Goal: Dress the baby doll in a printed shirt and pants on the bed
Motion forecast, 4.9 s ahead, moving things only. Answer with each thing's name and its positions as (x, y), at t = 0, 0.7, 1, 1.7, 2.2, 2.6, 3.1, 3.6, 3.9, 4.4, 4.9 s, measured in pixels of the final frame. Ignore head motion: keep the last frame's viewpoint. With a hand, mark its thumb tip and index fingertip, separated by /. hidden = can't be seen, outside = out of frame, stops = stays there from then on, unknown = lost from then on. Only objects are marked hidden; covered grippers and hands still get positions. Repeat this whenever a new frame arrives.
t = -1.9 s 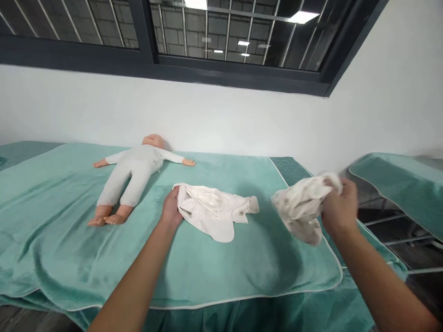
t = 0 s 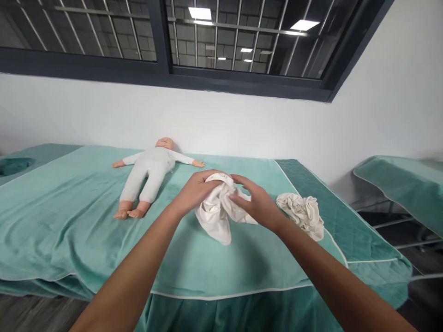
white printed baby shirt: (219, 205) (221, 182) (225, 192) (219, 216) (221, 205) (220, 201) stops
cream printed baby pants: (303, 214) (303, 214) (303, 214) (303, 214) (303, 214) (303, 214) (303, 214) (303, 214) (303, 214) (313, 213) (315, 214)
left hand: (223, 180)/(230, 179) (179, 167)/(185, 157) (162, 173)/(170, 163) (205, 201)/(206, 197) (206, 185)/(203, 177) (210, 182)/(204, 176) (212, 191)/(204, 184) (214, 206)/(210, 196) (213, 208)/(210, 198) stops
right hand: (232, 195)/(230, 177) (264, 168)/(257, 164) (285, 176)/(272, 174) (229, 200)/(232, 193) (231, 187)/(237, 179) (231, 182)/(235, 181) (224, 191)/(229, 183) (223, 213)/(225, 201) (262, 191)/(265, 184) (281, 192)/(284, 196) (287, 194)/(288, 196)

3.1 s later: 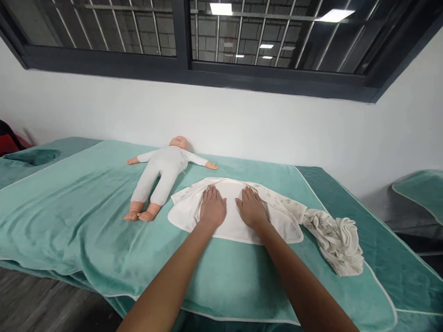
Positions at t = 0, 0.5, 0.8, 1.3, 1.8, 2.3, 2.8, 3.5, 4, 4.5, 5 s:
cream printed baby pants: (336, 241) (336, 241) (336, 241) (354, 244) (359, 247) (349, 243) stops
left hand: (224, 198)/(217, 189) (226, 216)/(222, 203) (225, 219)/(223, 206) stops
right hand: (238, 199)/(243, 190) (237, 226)/(239, 212) (284, 205)/(287, 196) (305, 208)/(308, 212) (313, 211)/(313, 212) (295, 205)/(302, 204) (306, 198)/(304, 193) (270, 204)/(269, 195) (246, 198)/(243, 190) (265, 189)/(266, 189) (262, 193)/(266, 191)

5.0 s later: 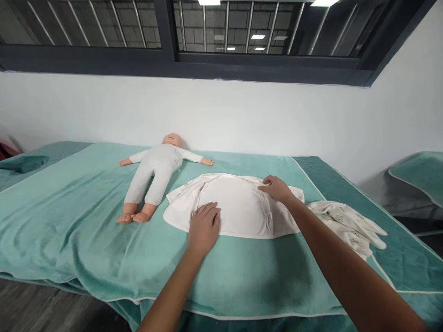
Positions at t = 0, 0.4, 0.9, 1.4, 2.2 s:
left hand: (217, 214)/(221, 211) (240, 216)/(241, 215) (272, 215)/(273, 219) (278, 220)/(275, 215) (272, 215)/(278, 213)
right hand: (259, 186)/(264, 184) (260, 185)/(266, 189) (262, 183)/(266, 184) (268, 182)/(268, 179) (249, 190)/(248, 180)

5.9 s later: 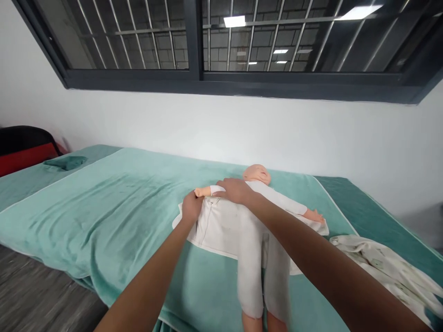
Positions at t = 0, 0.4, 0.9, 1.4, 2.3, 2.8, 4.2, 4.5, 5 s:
white printed baby shirt: (223, 226) (222, 224) (222, 226) (223, 222) (246, 219) stops
left hand: (203, 194)/(204, 196) (201, 187)/(202, 191) (216, 191)/(218, 194) (227, 186)/(227, 189) (271, 198)/(267, 204) (184, 211)/(185, 199) (212, 226)/(214, 215) (215, 241)/(210, 227) (209, 242)/(212, 238)
right hand: (213, 193)/(219, 190) (216, 194)/(223, 192) (221, 195)/(220, 191) (286, 197)/(287, 209) (269, 204)/(267, 208) (268, 204)/(267, 208) (261, 208)/(258, 208) (261, 205)/(257, 202) (265, 205)/(260, 205)

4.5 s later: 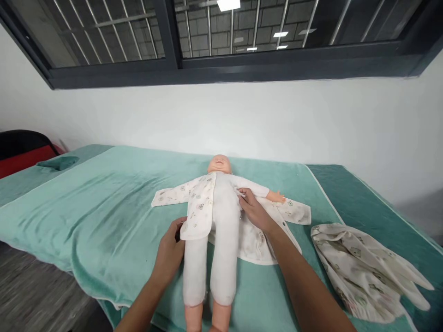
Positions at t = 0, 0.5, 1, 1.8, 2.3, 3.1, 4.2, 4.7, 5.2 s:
white printed baby shirt: (208, 210) (208, 210) (208, 210) (249, 219) (247, 216) (217, 206) (221, 204) (212, 206) (210, 207)
left hand: (190, 233)/(188, 219) (179, 233)/(184, 229) (246, 194)/(248, 188) (250, 187)/(256, 184) (253, 193)/(252, 186) (229, 171)/(225, 172) (214, 173)/(218, 167) (185, 245)/(187, 222) (178, 239)/(185, 224)
right hand: (238, 196)/(236, 192) (242, 195)/(240, 195) (279, 183)/(278, 184) (274, 190)/(276, 193) (270, 183)/(262, 182) (232, 213)/(223, 202) (228, 226)/(224, 208) (243, 235)/(246, 226) (248, 248)/(251, 237)

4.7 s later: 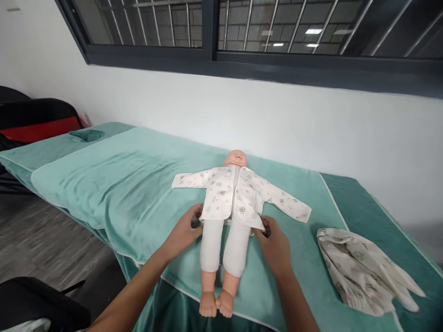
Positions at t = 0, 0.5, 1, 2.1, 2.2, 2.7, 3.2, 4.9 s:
baby doll with white cloth body: (232, 198) (232, 198) (231, 199) (248, 190) (248, 190) (249, 189) (249, 189) (248, 184)
white printed baby shirt: (234, 195) (233, 195) (232, 196) (250, 186) (250, 187) (250, 187) (250, 187) (249, 180)
left hand: (204, 224)/(206, 206) (197, 219)/(203, 207) (207, 190)/(213, 190) (229, 180)/(229, 177) (228, 180)/(227, 177) (227, 184)/(226, 179) (218, 217)/(220, 210) (233, 216)/(229, 201)
right hand: (256, 225)/(258, 218) (260, 236)/(262, 229) (264, 204)/(260, 203) (301, 192)/(299, 189) (311, 193)/(308, 188) (292, 220)/(306, 210) (314, 299)/(316, 280) (255, 223)/(262, 206)

